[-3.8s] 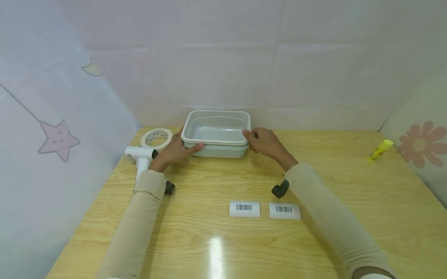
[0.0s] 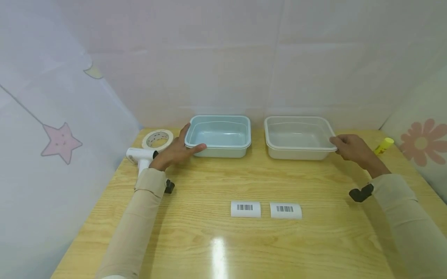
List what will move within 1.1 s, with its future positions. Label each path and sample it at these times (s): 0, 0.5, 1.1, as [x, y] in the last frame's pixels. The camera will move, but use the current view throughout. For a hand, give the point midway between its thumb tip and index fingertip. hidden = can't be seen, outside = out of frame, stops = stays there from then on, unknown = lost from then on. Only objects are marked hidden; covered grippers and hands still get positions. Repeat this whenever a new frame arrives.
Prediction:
left hand: [191, 134] [190, 133] [181, 133]
right hand: [327, 144] [330, 146] [335, 139]

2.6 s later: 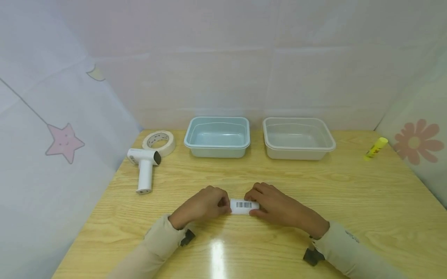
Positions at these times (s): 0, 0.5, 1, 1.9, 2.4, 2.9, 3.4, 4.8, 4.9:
white barcode label: [244, 206] [246, 201] [246, 200] [246, 201] [244, 200] [245, 197] [245, 204] [246, 193] [246, 193]
left hand: [223, 210] [229, 201] [231, 202] [234, 202] [237, 200] [234, 195] [230, 195] [227, 199] [226, 199]
right hand: [242, 207] [242, 200] [240, 205] [239, 205] [238, 203] [242, 190] [238, 192] [252, 183] [253, 182]

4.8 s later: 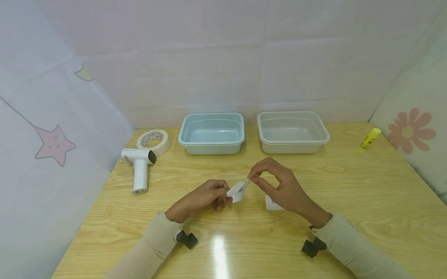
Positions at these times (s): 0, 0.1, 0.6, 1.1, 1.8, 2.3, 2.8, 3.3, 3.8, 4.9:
white barcode label: [241, 189] [241, 189] [244, 185] [251, 181] [238, 170] [222, 158] [213, 157] [212, 154] stops
glossy white label backing paper: [234, 193] [234, 193] [235, 192] [239, 207] [244, 224] stops
left hand: [223, 196] [222, 196] [222, 196] [222, 199] [219, 204] [201, 166] [194, 149] [195, 149] [193, 146] [189, 139]
right hand: [247, 180] [247, 179] [250, 174] [255, 171] [244, 161] [227, 155] [217, 155] [216, 152] stops

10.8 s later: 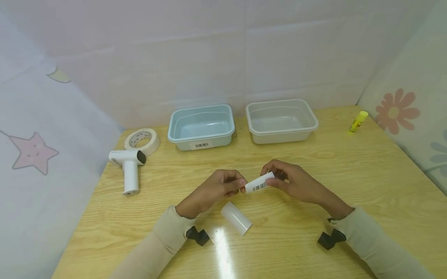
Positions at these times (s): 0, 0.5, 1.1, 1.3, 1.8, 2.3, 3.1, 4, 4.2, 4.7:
white barcode label: [260, 183] [259, 183] [258, 186] [256, 187] [255, 187] [256, 183] [269, 176] [263, 181] [264, 176] [262, 163]
left hand: [239, 185] [239, 186] [238, 185] [239, 186] [240, 185] [238, 184] [231, 191] [248, 174] [248, 172] [245, 161]
right hand: [259, 180] [259, 179] [249, 185] [248, 188] [248, 188] [249, 196] [266, 176] [254, 175] [256, 173] [269, 163]

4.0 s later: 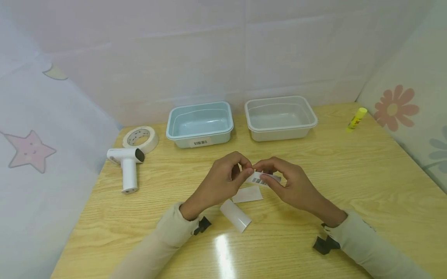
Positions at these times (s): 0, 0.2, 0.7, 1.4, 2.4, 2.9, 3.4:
white barcode label: [262, 178] [262, 174] [261, 161] [279, 144] [283, 138] stops
left hand: [246, 172] [247, 169] [244, 158] [249, 130] [254, 115] [254, 116] unknown
right hand: [253, 173] [255, 170] [267, 160] [285, 144] [288, 137] stops

